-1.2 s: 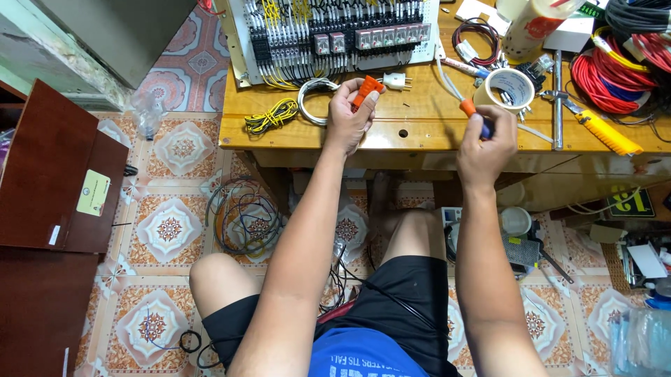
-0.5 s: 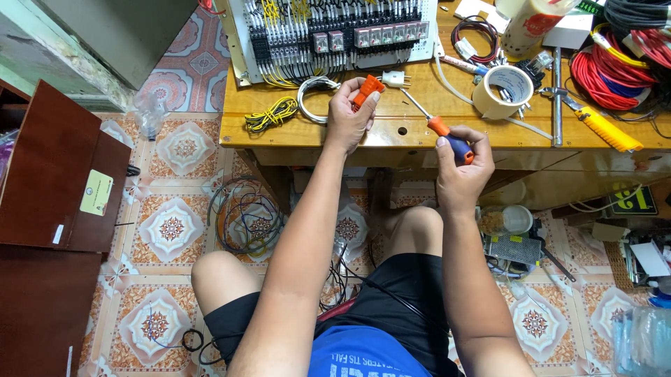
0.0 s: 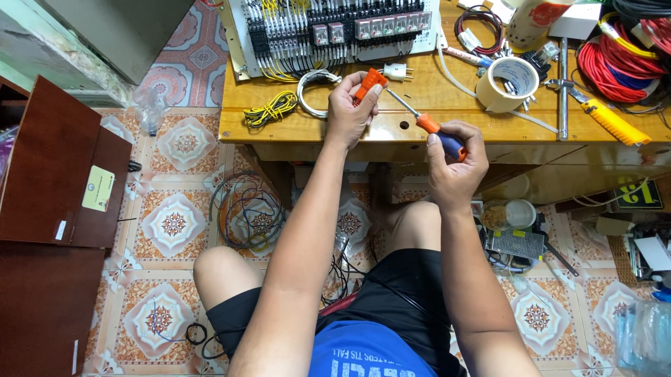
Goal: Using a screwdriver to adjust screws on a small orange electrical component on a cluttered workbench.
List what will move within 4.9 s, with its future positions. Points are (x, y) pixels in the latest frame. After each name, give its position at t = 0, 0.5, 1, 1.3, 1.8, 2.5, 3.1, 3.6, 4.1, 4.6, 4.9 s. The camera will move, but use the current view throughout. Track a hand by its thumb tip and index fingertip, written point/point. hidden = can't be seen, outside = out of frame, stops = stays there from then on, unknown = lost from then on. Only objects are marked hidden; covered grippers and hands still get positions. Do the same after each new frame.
orange and blue screwdriver: (429, 125) (423, 119) (421, 114) (421, 111) (423, 111) (423, 115) stops
left hand: (380, 86)/(372, 77) (382, 90)/(373, 76) (383, 91)/(376, 78) (384, 93)/(377, 79) (385, 95)/(377, 81) (385, 96)/(378, 83) (384, 98)/(379, 85) stops
right hand: (433, 134)/(445, 128) (428, 128)/(438, 124) (425, 122)/(435, 117) (430, 118)/(443, 107) (431, 112)/(449, 99) (439, 112)/(460, 98) (448, 110)/(457, 103) (445, 113)/(456, 103) (437, 120)/(461, 104) stops

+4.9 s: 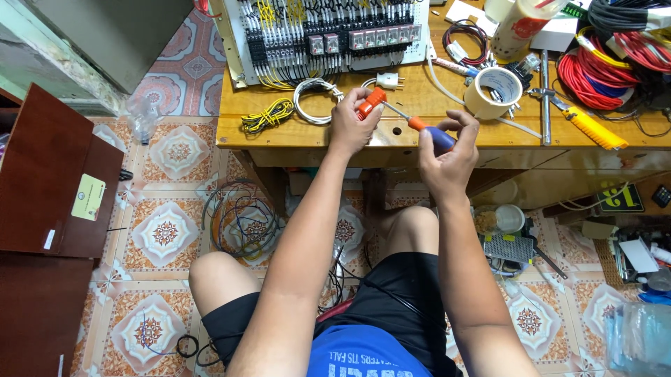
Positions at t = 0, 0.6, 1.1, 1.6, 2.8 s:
small orange electrical socket: (371, 101) (372, 103) (374, 101) (375, 93) (372, 81)
orange and blue screwdriver: (417, 125) (417, 127) (439, 124) (442, 84) (429, 90)
left hand: (378, 108)/(372, 97) (378, 107)/(373, 96) (385, 105)/(378, 96) (378, 97)/(371, 90) (371, 94)/(363, 81)
right hand: (426, 129)/(451, 113) (421, 130)/(429, 126) (447, 131)/(441, 123) (422, 85)/(427, 88) (414, 94)/(417, 100)

